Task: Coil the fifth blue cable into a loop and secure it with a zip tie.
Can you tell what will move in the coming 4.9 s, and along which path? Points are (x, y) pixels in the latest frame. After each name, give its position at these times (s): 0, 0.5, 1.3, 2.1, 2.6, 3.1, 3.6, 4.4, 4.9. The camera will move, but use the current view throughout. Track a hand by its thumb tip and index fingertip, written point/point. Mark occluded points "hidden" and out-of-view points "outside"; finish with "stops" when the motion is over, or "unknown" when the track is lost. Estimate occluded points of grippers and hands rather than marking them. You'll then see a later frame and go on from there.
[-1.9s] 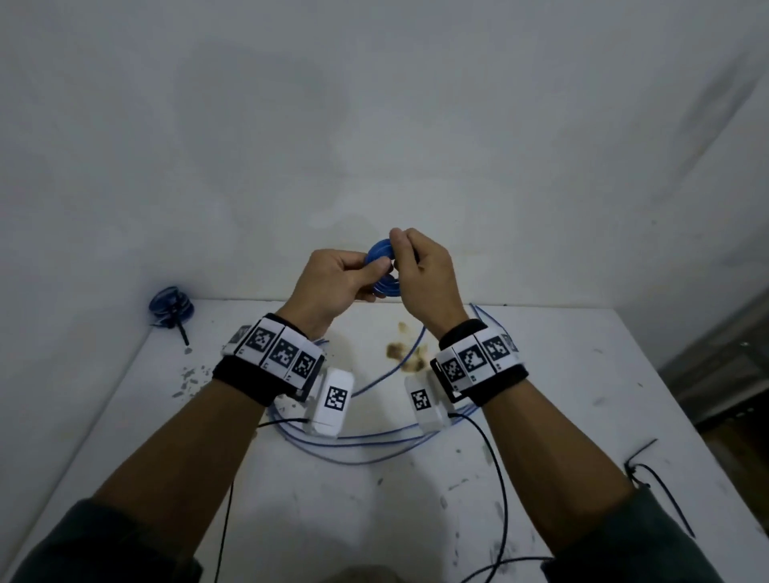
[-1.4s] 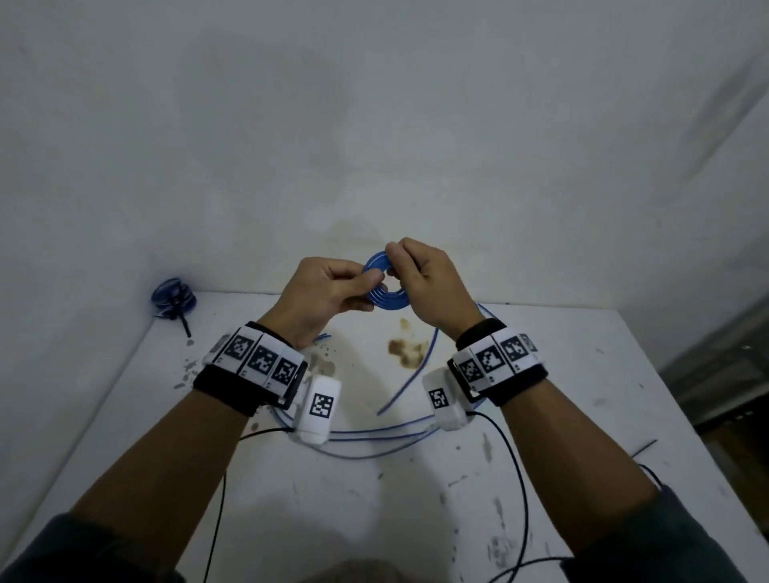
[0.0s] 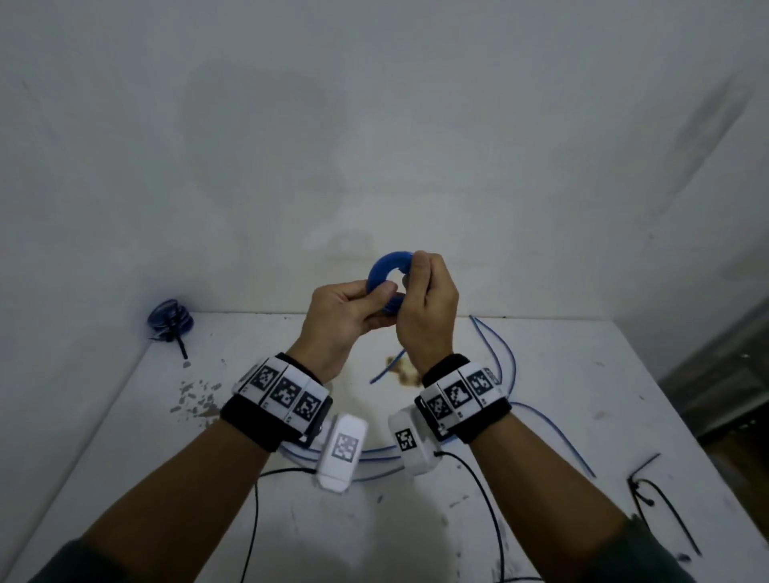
coiled blue cable: (392, 279) (384, 282) (385, 300) (377, 291) (379, 325) (403, 278) (382, 308) (395, 323) (418, 309)
left hand: (388, 290)/(399, 293) (375, 269)/(383, 266) (374, 293)/(385, 292) (368, 286)/(376, 287) (371, 314)/(380, 313) (389, 273)/(398, 272) (376, 304)/(383, 304) (393, 306)/(401, 310) (406, 294)/(417, 299)
right hand: (417, 257)/(401, 274) (409, 256)/(395, 272) (398, 272)/(390, 278) (405, 273)/(394, 290) (443, 275)/(439, 296) (422, 282)/(411, 287) (391, 283)/(392, 297) (444, 282)/(442, 309) (452, 304)/(432, 286)

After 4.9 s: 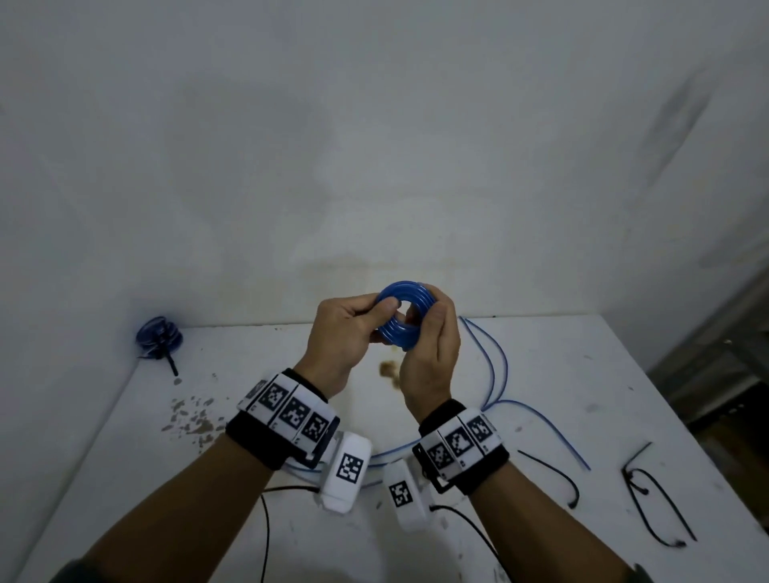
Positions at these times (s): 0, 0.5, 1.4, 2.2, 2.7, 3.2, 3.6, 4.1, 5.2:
coiled blue cable: (404, 313) (413, 328) (562, 449) (492, 443) (465, 425) (443, 416) (450, 438) (462, 454) (462, 461)
black zip tie: (558, 471) (558, 471) hidden (557, 446) (488, 417) (471, 411) (480, 409) (495, 428) (500, 438)
left hand: (391, 299)/(403, 303) (401, 317)/(412, 320) (566, 419)/(579, 421) (482, 415)/(493, 419) (452, 403)/(465, 408) (430, 403)/(441, 409) (442, 413)/(449, 413) (460, 433)/(465, 432) (463, 437)/(466, 436)
right hand: (437, 306)/(417, 289) (431, 322)/(419, 313) (589, 435)/(566, 432) (554, 477)/(554, 484) (476, 435)/(475, 433) (445, 438)/(442, 443) (467, 419)/(472, 412) (480, 413)/(467, 407) (487, 421)/(473, 420)

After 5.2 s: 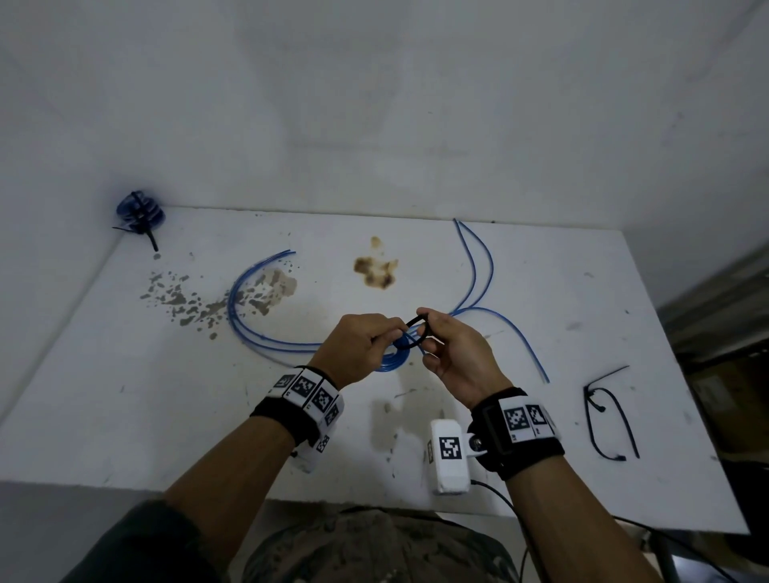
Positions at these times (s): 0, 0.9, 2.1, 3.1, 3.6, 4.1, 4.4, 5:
black zip tie: (417, 328) (417, 333) (416, 340) (414, 347) (415, 342) (415, 340) (408, 332) (413, 323)
left hand: (398, 329)/(405, 330) (400, 331)/(407, 332) (398, 337)/(404, 339) (403, 333)/(414, 334) (392, 330)/(404, 338) (394, 333)/(408, 338) (390, 323)/(403, 328) (392, 312)/(406, 317)
right hand: (429, 317)/(415, 315) (430, 322)/(420, 319) (431, 321)/(416, 323) (426, 325)/(416, 334) (427, 323)/(417, 329) (428, 319)/(415, 328) (420, 311)/(410, 321) (421, 304)/(411, 316)

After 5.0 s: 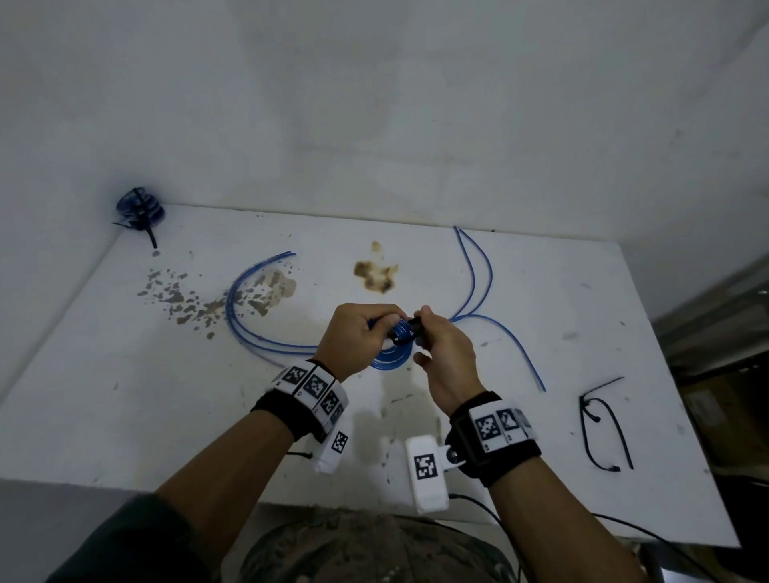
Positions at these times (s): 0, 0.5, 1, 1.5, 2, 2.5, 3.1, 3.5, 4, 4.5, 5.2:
coiled blue cable: (393, 346) (393, 346) (387, 354) (370, 362) (381, 366) (381, 353) (357, 339) (344, 337) (344, 314) (346, 312) (347, 331)
black zip tie: (413, 328) (414, 324) (406, 338) (387, 340) (400, 338) (411, 315) (392, 299) (372, 294) (385, 290) (384, 288) (372, 273)
left hand: (394, 316)/(406, 322) (392, 314)/(405, 320) (385, 323)/(399, 327) (371, 332)/(381, 343) (377, 337)/(393, 342) (372, 325)/(385, 328) (360, 293)/(366, 307) (342, 291)/(333, 327) (313, 275)/(310, 321) (328, 276)/(325, 322) (361, 294)/(361, 306)
right hand: (422, 309)/(412, 321) (415, 321)/(411, 313) (417, 325)/(413, 320) (414, 317)/(417, 331) (421, 319)/(415, 329) (404, 317)/(401, 335) (376, 306)/(380, 328) (358, 303)/(360, 323) (376, 291)/(372, 307) (375, 289)/(371, 304) (362, 284)/(361, 300)

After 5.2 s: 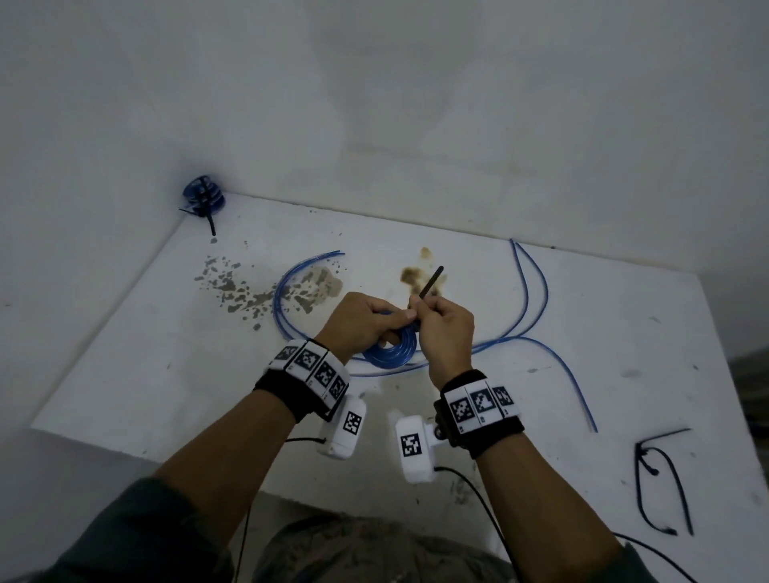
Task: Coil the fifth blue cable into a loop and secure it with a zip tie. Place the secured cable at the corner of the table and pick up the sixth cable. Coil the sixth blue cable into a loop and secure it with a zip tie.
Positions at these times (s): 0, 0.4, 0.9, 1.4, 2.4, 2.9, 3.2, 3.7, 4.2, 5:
coiled blue cable: (392, 344) (376, 294) (271, 267) (200, 172) (197, 186) stops
black zip tie: (425, 290) (409, 255) (283, 260) (197, 176) (189, 175) (196, 176) stops
loose blue cable: (408, 364) (408, 364) (408, 364) (408, 364) (408, 364) (408, 364) (408, 364) (366, 333) (437, 263) (436, 285)
left hand: (413, 310)/(411, 322) (361, 298)/(361, 294) (248, 251)/(254, 250) (204, 243)/(200, 260) (218, 259)/(206, 271) (265, 271)/(259, 281) (284, 287)/(280, 292) (345, 217)/(347, 224) (433, 235)/(443, 247) (404, 245)/(383, 253)
right hand: (414, 299)/(411, 316) (399, 262)/(396, 275) (270, 248)/(277, 269) (198, 177)/(191, 179) (191, 178)/(197, 188) (264, 220)/(270, 233) (324, 292)/(330, 300) (379, 239)/(391, 253) (436, 202)/(425, 218) (416, 266)/(422, 269)

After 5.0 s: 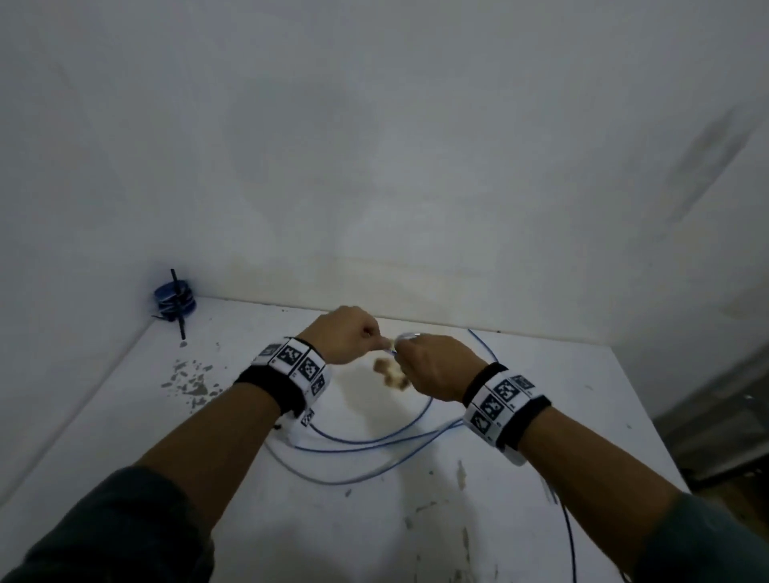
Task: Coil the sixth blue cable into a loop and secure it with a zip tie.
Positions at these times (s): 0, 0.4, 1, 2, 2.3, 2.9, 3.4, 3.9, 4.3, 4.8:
loose blue cable: (408, 373) (377, 329) (378, 308) (371, 307) (366, 307) (372, 312) (376, 309) (384, 315) (379, 313) (373, 314)
left hand: (388, 341)/(370, 349) (354, 311)/(369, 324) (364, 303)/(373, 302) (367, 293)/(375, 305) (372, 306)/(371, 305) (367, 309)/(370, 309) (363, 313)/(362, 308) (379, 335)/(378, 330) (381, 321)/(383, 320) (379, 334)/(382, 328)
right hand: (399, 358)/(405, 361) (385, 307)/(382, 335) (406, 284)/(390, 305) (384, 289)/(381, 304) (383, 285)/(378, 301) (380, 311)/(378, 318) (403, 306)/(398, 318) (424, 295)/(429, 302) (406, 323)/(394, 330) (388, 322)/(384, 327)

